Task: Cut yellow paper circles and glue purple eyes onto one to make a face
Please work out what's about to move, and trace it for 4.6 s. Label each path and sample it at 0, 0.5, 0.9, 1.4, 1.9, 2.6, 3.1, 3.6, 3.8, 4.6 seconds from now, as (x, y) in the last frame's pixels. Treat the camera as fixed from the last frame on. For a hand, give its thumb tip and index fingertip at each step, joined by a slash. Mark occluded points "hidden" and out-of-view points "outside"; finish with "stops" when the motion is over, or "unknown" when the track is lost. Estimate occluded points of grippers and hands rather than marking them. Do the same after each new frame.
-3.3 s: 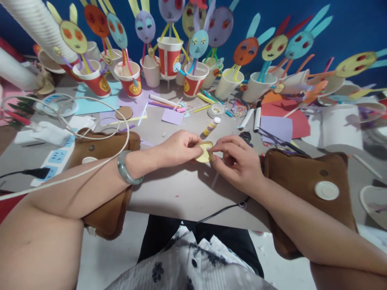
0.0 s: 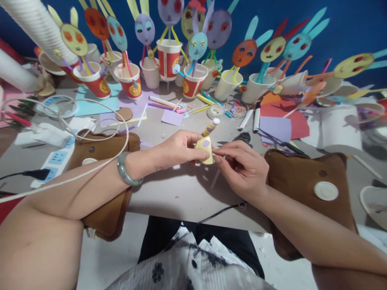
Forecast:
left hand: (208, 155)/(210, 156) (210, 156)/(207, 156) (208, 157)/(199, 158) (208, 161)/(202, 162) (207, 163)/(204, 163) stops
right hand: (213, 156)/(210, 154) (214, 156)/(212, 157) (211, 155)/(213, 160) (211, 157)/(215, 162) (207, 160)/(213, 163) (207, 160)/(213, 164) (208, 158)/(214, 163) (205, 160)/(213, 163) stops

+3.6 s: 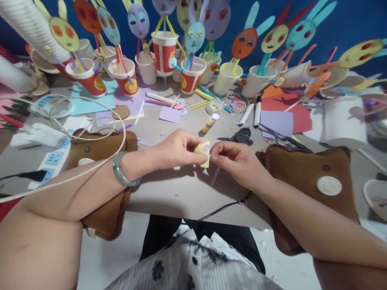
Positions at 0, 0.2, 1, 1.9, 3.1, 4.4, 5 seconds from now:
yellow paper circle with purple eyes: (203, 154) (203, 154) (203, 154) (203, 154) (201, 141) (205, 147) (204, 152)
left hand: (206, 162)/(204, 160) (206, 162)/(203, 161) (205, 162)/(204, 161) (206, 161)/(204, 161) (207, 146)/(202, 150) (218, 154)/(203, 154) (205, 146)/(198, 150)
right hand: (204, 157)/(212, 160) (206, 157)/(214, 160) (206, 159)/(212, 161) (206, 157)/(212, 160) (212, 160)/(205, 145) (206, 153)/(217, 157) (204, 154)/(211, 157)

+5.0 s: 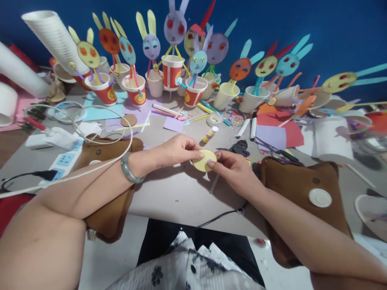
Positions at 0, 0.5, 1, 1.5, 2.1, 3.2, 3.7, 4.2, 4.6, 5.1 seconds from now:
yellow paper circle with purple eyes: (204, 160) (203, 163) (195, 162) (195, 165) stops
left hand: (206, 155)/(199, 159) (199, 163)/(194, 165) (190, 160)/(184, 163) (191, 155)/(188, 159) (185, 165)/(181, 169) (181, 114)/(187, 114) (182, 114)/(189, 114) (189, 127)/(196, 129) (189, 134)/(196, 137) (189, 142)/(195, 141)
right hand: (204, 162)/(211, 166) (204, 162)/(211, 168) (202, 171)/(203, 166) (193, 191)/(202, 179) (191, 197)/(199, 178) (191, 197)/(189, 172) (201, 189)/(208, 195) (197, 188)/(199, 191) (255, 165)/(271, 173) (251, 190)/(251, 187)

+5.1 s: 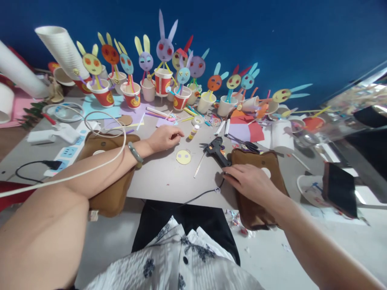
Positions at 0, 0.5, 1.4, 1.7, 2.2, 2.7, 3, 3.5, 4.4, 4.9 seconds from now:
black hot glue gun: (216, 150) (216, 149) (249, 144) (245, 140) (235, 136) (234, 131) hidden hidden (233, 133) (233, 133)
white marker with brown cap: (220, 127) (220, 127) (220, 127) (220, 127) (220, 127) (220, 127) (220, 127) (217, 133) (210, 146) (197, 155)
left hand: (177, 137)/(183, 137) (175, 137)/(179, 137) (173, 141)/(176, 142) (177, 142)/(179, 141) (190, 173)/(187, 167) (189, 179)/(187, 169) (191, 174)/(190, 167) (190, 168)/(191, 165) (188, 175)/(193, 171) (188, 172)/(190, 161)
right hand: (225, 172)/(226, 172) (219, 165)/(223, 161) (247, 160)/(249, 161) (242, 151)/(244, 148) (236, 142)/(239, 138) (231, 135)/(239, 131) (227, 127)/(228, 129) (217, 124)/(224, 121) (207, 152)/(202, 151) (200, 162)/(192, 154)

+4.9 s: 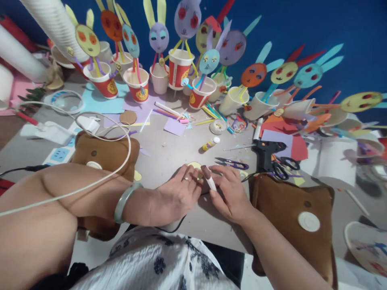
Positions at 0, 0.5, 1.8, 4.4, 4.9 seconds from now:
white marker with brown cap: (209, 179) (214, 173) (218, 149) stops
white marker with black end: (258, 130) (258, 130) hidden hidden (274, 199)
left hand: (194, 195)/(199, 180) (197, 203)/(202, 180) (200, 204)/(204, 179) (226, 267)/(188, 248) (201, 207)/(196, 201)
right hand: (211, 188)/(203, 175) (215, 182)/(215, 183) (274, 125)/(282, 128) unknown

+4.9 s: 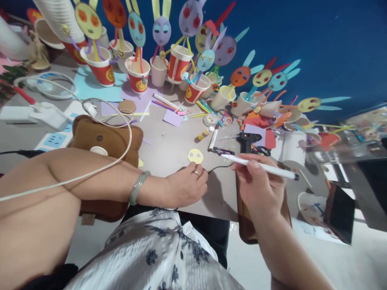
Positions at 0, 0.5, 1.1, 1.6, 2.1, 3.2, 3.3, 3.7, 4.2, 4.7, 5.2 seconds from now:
white marker with black end: (261, 167) (224, 160) (219, 162) (217, 164) (224, 153) (217, 153) (217, 153) (214, 156) stops
left hand: (201, 185)/(196, 182) (199, 201)/(197, 177) (199, 204)/(194, 177) (197, 197)/(195, 175) (197, 197)/(194, 179) (195, 192)/(194, 171) stops
right hand: (248, 159)/(241, 156) (209, 157)/(212, 156) (204, 159)/(204, 157) (202, 160)/(205, 157) (213, 148)/(216, 149) (207, 150)/(209, 149) (206, 150)/(208, 150) (204, 153)/(205, 153) stops

